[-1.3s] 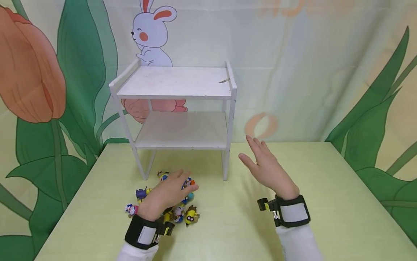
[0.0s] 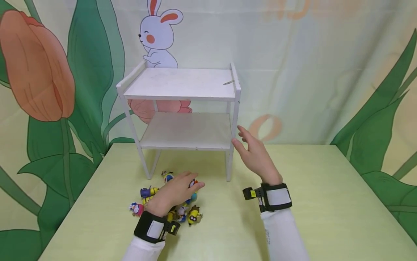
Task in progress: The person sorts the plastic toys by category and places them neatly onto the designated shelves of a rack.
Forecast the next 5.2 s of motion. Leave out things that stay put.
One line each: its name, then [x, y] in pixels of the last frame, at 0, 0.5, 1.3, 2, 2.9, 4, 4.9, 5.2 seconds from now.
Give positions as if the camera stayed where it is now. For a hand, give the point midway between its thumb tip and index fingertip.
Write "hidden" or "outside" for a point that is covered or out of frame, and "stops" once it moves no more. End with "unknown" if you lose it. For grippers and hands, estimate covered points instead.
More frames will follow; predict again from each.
orange-maned Doraemon figurine: [193, 183] [193, 183] [193, 183] hidden [195, 181] [201, 158] [209, 141] [211, 137]
left hand: [198, 174] [193, 173] [193, 176] [192, 179] [194, 177] [203, 157] [208, 137] [211, 134]

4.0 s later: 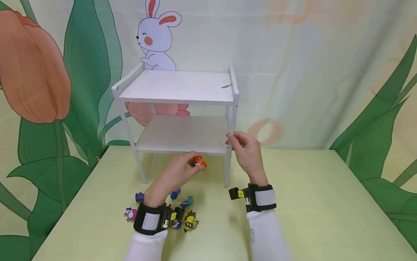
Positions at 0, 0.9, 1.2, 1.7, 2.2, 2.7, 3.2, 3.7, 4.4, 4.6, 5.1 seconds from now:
orange-maned Doraemon figurine: [199, 162] [207, 145] [210, 141] [217, 136] [222, 137] stops
left hand: [201, 161] [206, 141] [209, 137] [215, 134] [220, 135] [222, 136] [222, 137] [222, 136] [215, 136] [211, 138] [198, 151]

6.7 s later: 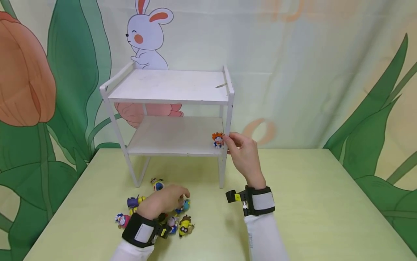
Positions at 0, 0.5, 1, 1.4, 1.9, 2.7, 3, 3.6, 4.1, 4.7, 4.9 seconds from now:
teal-haired Doraemon figurine: [184, 206] [187, 205] [189, 206] [189, 206] [188, 205] [186, 193] [185, 190] [185, 183] [187, 171] [189, 158] [190, 154]
left hand: [185, 193] [187, 198] [189, 198] [189, 200] [188, 200] [188, 188] [188, 184] [188, 178] [190, 167] [191, 155] [193, 152]

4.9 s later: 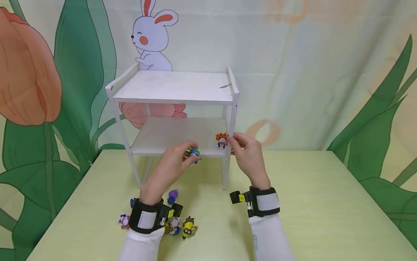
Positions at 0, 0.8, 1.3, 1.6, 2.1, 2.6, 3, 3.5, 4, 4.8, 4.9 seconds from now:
teal-haired Doraemon figurine: [194, 154] [201, 143] [204, 141] stops
left hand: [196, 152] [201, 139] [204, 137] [206, 138] [206, 137] [207, 137] [207, 137] [207, 136] [199, 137] [188, 147] [186, 149]

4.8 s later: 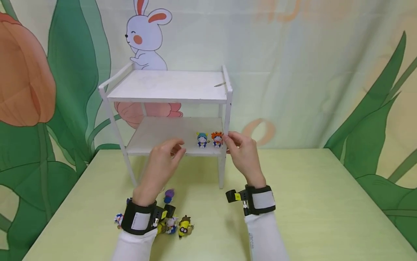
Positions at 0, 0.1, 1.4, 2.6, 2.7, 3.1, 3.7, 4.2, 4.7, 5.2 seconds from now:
white and blue Doraemon figurine: [171, 226] [171, 226] [171, 226] [173, 219] [173, 216] [169, 197] [172, 172] [179, 155] [181, 145] [184, 140]
left hand: [183, 146] [181, 148] [176, 202] [174, 207] [174, 204] [173, 189] [176, 167] [181, 151] [183, 142] [186, 137]

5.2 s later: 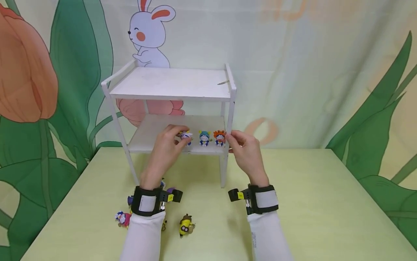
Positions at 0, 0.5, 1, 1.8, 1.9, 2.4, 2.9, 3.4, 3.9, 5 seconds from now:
left hand: [189, 135] [190, 135] [192, 135] [192, 135] [192, 135] [192, 136] [191, 134] [180, 136] [167, 144] [174, 170]

